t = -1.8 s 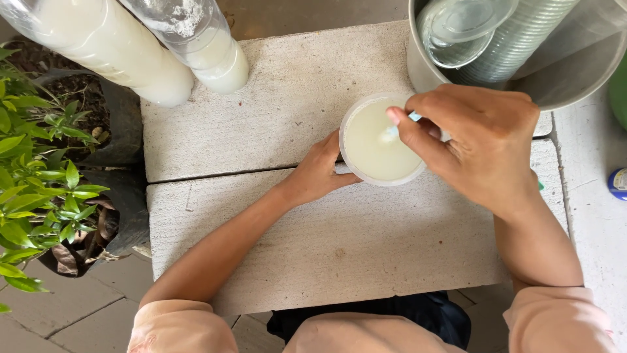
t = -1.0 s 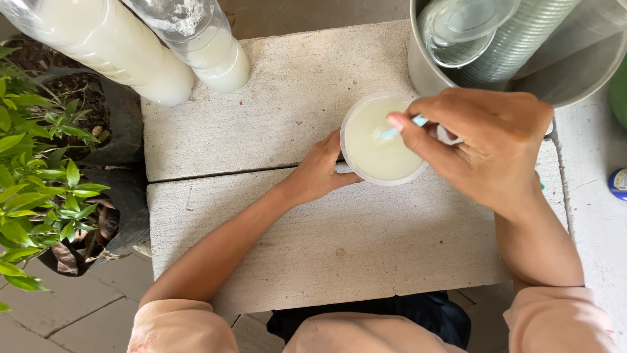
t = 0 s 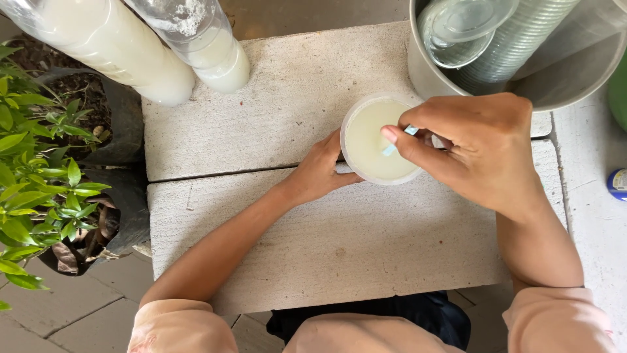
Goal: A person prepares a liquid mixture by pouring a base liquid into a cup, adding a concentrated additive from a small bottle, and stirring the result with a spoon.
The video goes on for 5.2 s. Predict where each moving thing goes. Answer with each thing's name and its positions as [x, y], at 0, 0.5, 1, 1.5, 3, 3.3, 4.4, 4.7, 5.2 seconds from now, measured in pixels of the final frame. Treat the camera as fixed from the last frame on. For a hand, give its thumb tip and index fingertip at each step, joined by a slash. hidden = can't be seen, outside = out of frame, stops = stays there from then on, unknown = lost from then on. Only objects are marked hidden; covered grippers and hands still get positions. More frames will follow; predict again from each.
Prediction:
light blue stirring stick: [399, 140] [404, 139] [410, 126] [401, 136] [402, 134] [405, 144] [402, 119] [406, 117] [402, 135]
right hand: [388, 122]/[406, 130] [394, 116]/[411, 129] [397, 111]/[417, 125] [393, 119]/[411, 130] [394, 120]/[410, 125] [396, 127]/[414, 132] [391, 111]/[411, 111] [397, 114]/[413, 113] [393, 130]/[406, 120]

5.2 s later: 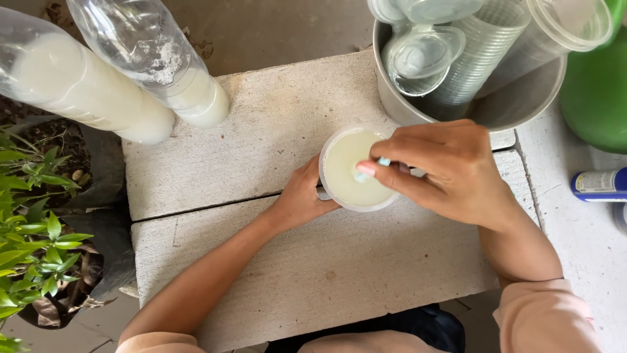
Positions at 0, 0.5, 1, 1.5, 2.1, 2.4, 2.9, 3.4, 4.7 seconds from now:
light blue stirring stick: [373, 169] [374, 176] [376, 164] [376, 162] [378, 167] [370, 161] [371, 156] [371, 153] [372, 165]
right hand: [364, 164]/[375, 155] [363, 167]/[378, 165] [361, 153]/[380, 157] [362, 153]/[382, 160] [363, 148]/[377, 159] [360, 148]/[376, 151] [363, 142]/[380, 149] stops

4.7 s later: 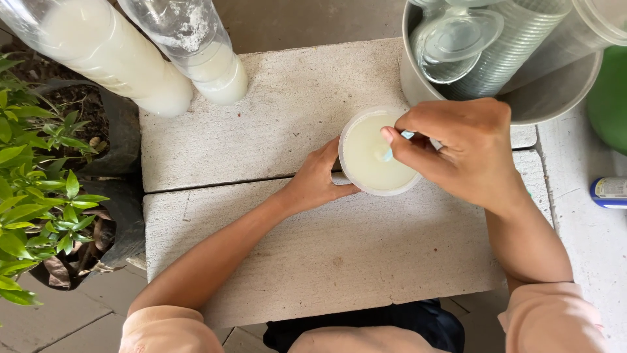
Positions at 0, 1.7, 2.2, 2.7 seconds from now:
light blue stirring stick: [398, 145] hidden [522, 194] hidden

